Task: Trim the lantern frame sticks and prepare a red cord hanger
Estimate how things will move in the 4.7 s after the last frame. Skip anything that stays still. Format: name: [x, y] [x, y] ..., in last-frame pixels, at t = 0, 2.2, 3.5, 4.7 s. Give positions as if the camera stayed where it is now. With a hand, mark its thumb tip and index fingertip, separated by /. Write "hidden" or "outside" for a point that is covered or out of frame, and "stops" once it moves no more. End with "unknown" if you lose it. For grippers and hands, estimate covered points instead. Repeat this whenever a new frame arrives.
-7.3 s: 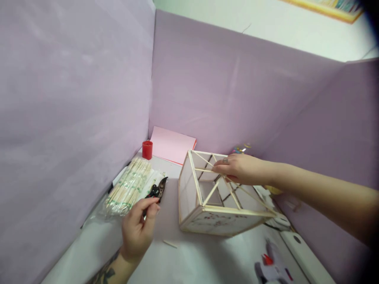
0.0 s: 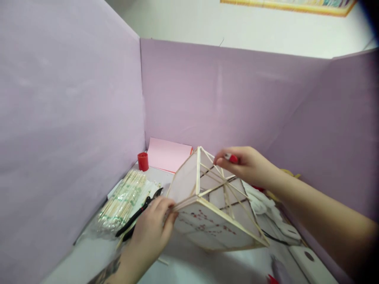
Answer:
wooden stick lantern with white panels: [210, 205] [177, 201] [168, 218] [166, 213]
small lighter with red button: [232, 159] [261, 232] [253, 243] [243, 254]
left hand: [173, 213]/[175, 210] [127, 173]/[130, 172] [120, 186]/[126, 187] [116, 183]/[126, 181]
right hand: [215, 161]/[217, 168] [255, 228]/[258, 235] [242, 242]/[257, 241] [231, 254]/[248, 252]

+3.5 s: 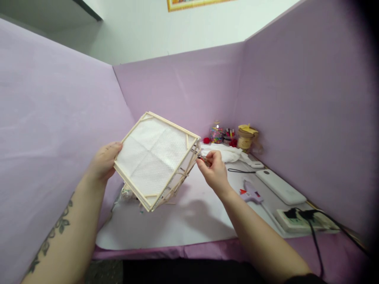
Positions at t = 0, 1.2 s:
right hand: [198, 160]/[207, 159] [193, 166]/[202, 164]

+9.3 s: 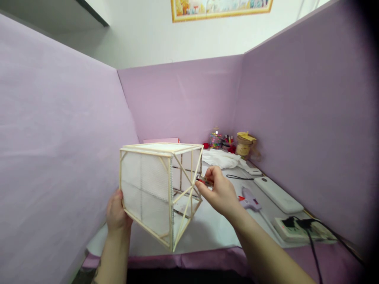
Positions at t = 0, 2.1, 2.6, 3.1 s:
wooden stick lantern with white panels: [161, 190] hidden [143, 177] [141, 132]
small lighter with red button: [204, 181] [216, 175] [229, 174] hidden
right hand: [197, 182]/[206, 179] [210, 177]/[218, 174] [224, 177]/[232, 173] unknown

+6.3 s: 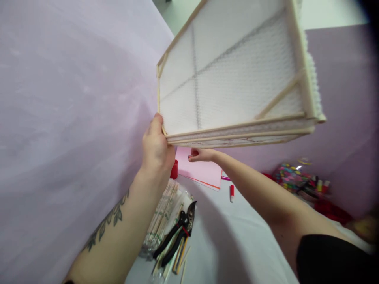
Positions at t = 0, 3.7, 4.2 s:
wooden stick lantern with white panels: [237, 75] hidden [258, 206]

